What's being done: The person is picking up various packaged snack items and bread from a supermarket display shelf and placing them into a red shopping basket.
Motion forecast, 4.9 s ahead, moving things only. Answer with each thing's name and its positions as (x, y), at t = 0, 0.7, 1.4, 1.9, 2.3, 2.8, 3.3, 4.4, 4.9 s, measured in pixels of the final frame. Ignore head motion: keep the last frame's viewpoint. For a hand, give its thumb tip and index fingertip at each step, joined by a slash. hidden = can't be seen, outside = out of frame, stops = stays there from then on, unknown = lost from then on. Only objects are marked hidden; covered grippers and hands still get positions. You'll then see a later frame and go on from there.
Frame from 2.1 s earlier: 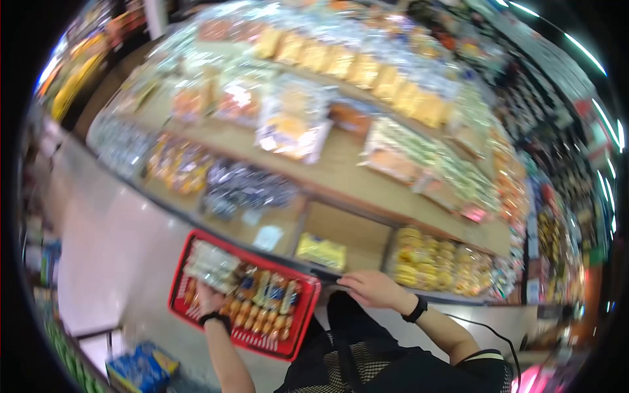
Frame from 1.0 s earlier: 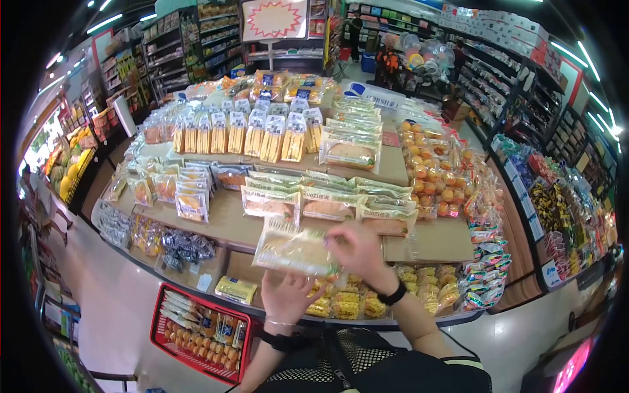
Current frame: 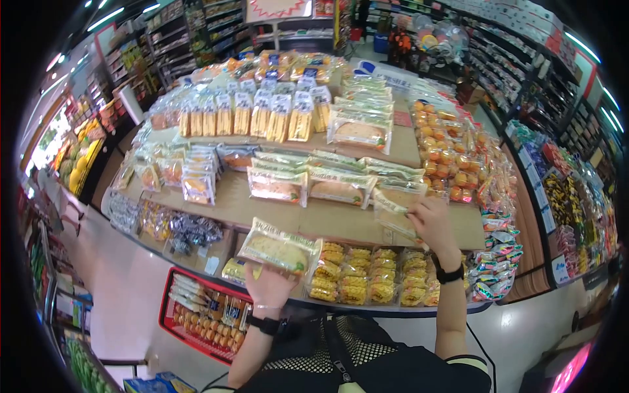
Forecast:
flat bread pack with pale green top: (279, 250) (297, 241) (298, 228) (299, 228) (298, 234) (296, 241) (243, 280) (226, 309) (224, 306)
flat bread pack with pale green top: (397, 209) (292, 263) (292, 250) (291, 250) (290, 256) (289, 264) (252, 305) (226, 316) (223, 313)
flat bread pack with pale green top: (398, 185) (398, 185) (397, 185) (426, 205) (409, 220) (399, 237) (251, 299) (217, 322) (211, 318)
left hand: (247, 260)/(272, 246) (267, 250)/(290, 239) (269, 241)/(293, 233) (276, 240)/(297, 233) unknown
right hand: (411, 213)/(414, 210) (370, 200)/(374, 190) (414, 179)/(415, 177) (437, 222)/(436, 218) (425, 225)/(427, 226) (411, 237)/(416, 232) (269, 302)/(265, 287) (219, 328)/(208, 306) (208, 322)/(199, 308)

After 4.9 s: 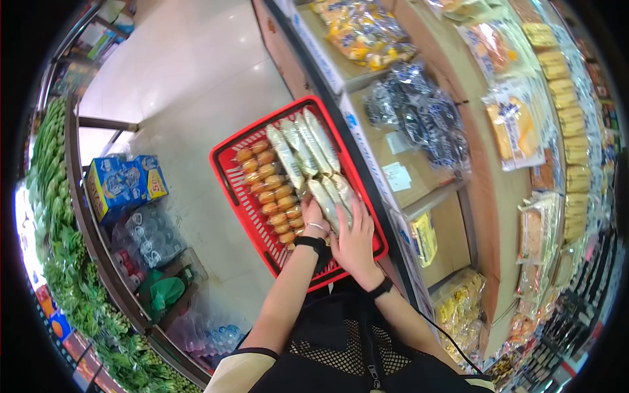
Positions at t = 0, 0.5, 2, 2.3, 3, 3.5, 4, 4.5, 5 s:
flat bread pack with pale green top: (322, 203) (319, 185) (329, 212) stops
flat bread pack with pale green top: (529, 285) (529, 285) (310, 232) (309, 220) (311, 199) (321, 245) stops
small yellow wrapped cake: (424, 239) (424, 239) (424, 239) (424, 239) (424, 239) (415, 221) (420, 236) (422, 242) (423, 233)
left hand: (316, 190)/(316, 185) (310, 181)/(316, 176) (270, 267)/(283, 254) (292, 214)/(308, 210) (291, 186)/(307, 181) (286, 260)/(295, 246) (250, 347)/(250, 336) (266, 333)/(271, 324) (266, 326)/(271, 316)
right hand: (333, 231)/(342, 203) (513, 300)/(523, 291) (308, 254)/(311, 249) (330, 273)/(326, 253) (447, 339)/(454, 328) (415, 257)/(438, 232) (423, 260)/(434, 230) (432, 260)/(442, 238) (423, 269)/(432, 247)

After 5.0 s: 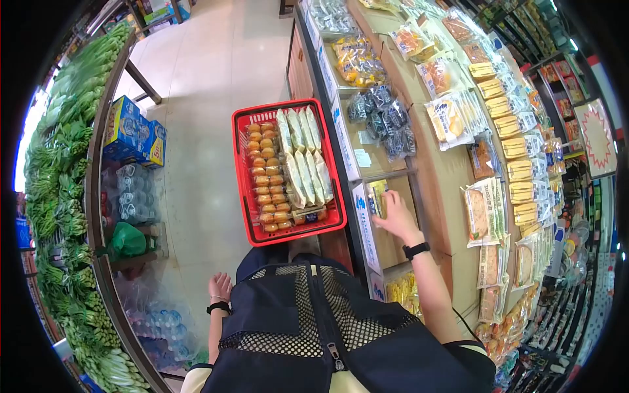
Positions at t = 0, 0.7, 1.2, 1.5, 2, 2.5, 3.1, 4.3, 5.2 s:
small yellow wrapped cake: (379, 198) (393, 192) (395, 197) (352, 215) (309, 219) (310, 209) (330, 187) hidden hidden
left hand: (213, 271)/(220, 267) (231, 276)/(236, 275) (234, 286)/(239, 284) (236, 292)/(241, 291) (235, 291)/(237, 289) (270, 199)/(275, 200) (321, 163)/(328, 174) (507, 315)/(513, 314) (458, 379)/(457, 378)
right hand: (376, 212)/(385, 191) (406, 194)/(402, 178) (391, 208)/(401, 182) (360, 227)/(359, 198) (316, 220)/(314, 216) (313, 220)/(311, 208) (395, 295)/(401, 290) (420, 390)/(422, 388) outside

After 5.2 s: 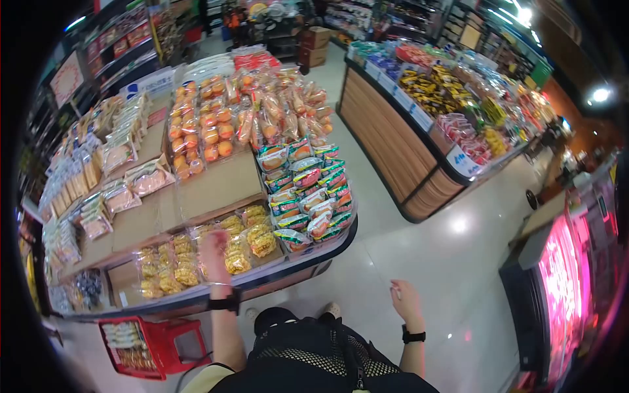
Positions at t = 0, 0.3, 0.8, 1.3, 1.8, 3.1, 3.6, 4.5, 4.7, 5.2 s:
green and orange snack cake packet: hidden hidden hidden hidden hidden (300, 372) (318, 311) (294, 324) (294, 333) (292, 305)
green and orange snack cake packet: hidden hidden hidden hidden hidden hidden hidden (307, 255) (305, 255) (302, 326)
left hand: (214, 233)/(220, 230) (276, 231)/(281, 227) (235, 234)/(244, 228) (295, 352)/(302, 348) (408, 380)/(407, 377) (268, 381)/(280, 354) (289, 316)/(305, 293) (273, 341)/(282, 311) (276, 355)/(282, 327) (278, 341)/(288, 309)
right hand: (392, 288)/(392, 282) (404, 274)/(403, 268) (375, 210)/(372, 206) (354, 167)/(348, 164) (336, 181)/(329, 174) (300, 364)/(287, 363) (338, 286)/(327, 287) (315, 268)/(309, 252) (305, 257)/(307, 244) (316, 322)/(305, 309)

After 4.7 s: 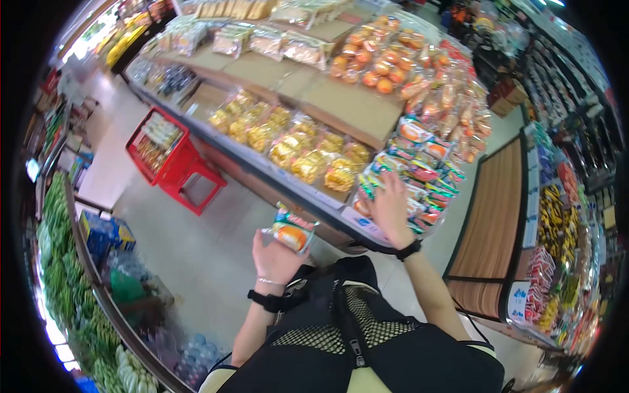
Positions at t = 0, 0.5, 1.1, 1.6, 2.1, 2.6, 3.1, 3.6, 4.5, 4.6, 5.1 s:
green and orange snack cake packet: (292, 230) (321, 205) (300, 210) (258, 225) (194, 244) (129, 189) (116, 160) (117, 148) (137, 148) stops
green and orange snack cake packet: (369, 193) (307, 226) (291, 234) (256, 249) (196, 258) (131, 199) (118, 167) (118, 154) (140, 152) stops
green and orange snack cake packet: hidden hidden hidden (397, 188) (187, 272) (120, 204) (106, 169) (107, 154) (133, 150) stops
left hand: (258, 227)/(290, 216) (276, 216)/(314, 205) (261, 228)/(293, 210) (221, 251)/(245, 230) (176, 271)/(186, 243) (117, 211)/(126, 192) (106, 174)/(115, 161) (105, 157)/(113, 145) (135, 156)/(136, 151) (135, 158)/(135, 153) (130, 154)/(136, 155)
right hand: (367, 195)/(379, 187) (321, 235)/(327, 217) (369, 193)/(374, 178) (383, 190)/(388, 183) (183, 261)/(179, 251) (124, 208)/(114, 188) (104, 168)/(103, 156) (108, 153)/(107, 143) (133, 145)/(125, 146) (134, 147)/(127, 149) (137, 149)/(129, 150)

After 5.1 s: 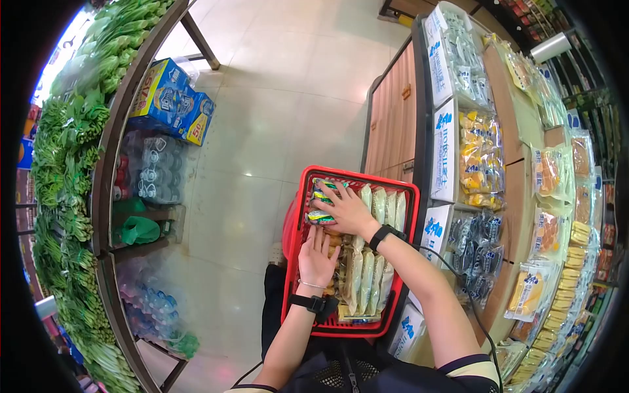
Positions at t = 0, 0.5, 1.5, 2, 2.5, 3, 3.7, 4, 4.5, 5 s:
green and orange snack cake packet: (327, 189) (327, 181) (402, 261) hidden hidden hidden hidden hidden hidden hidden
green and orange snack cake packet: (322, 202) (322, 194) (395, 270) hidden hidden hidden hidden hidden hidden hidden
green and orange snack cake packet: (319, 216) (320, 207) (389, 279) hidden hidden hidden hidden hidden hidden hidden
left hand: (309, 235)/(314, 223) (302, 219)/(314, 208) (341, 328)/(341, 329) outside outside outside outside outside outside outside
right hand: (327, 221)/(314, 199) (331, 210)/(321, 186) outside outside outside outside outside outside outside outside

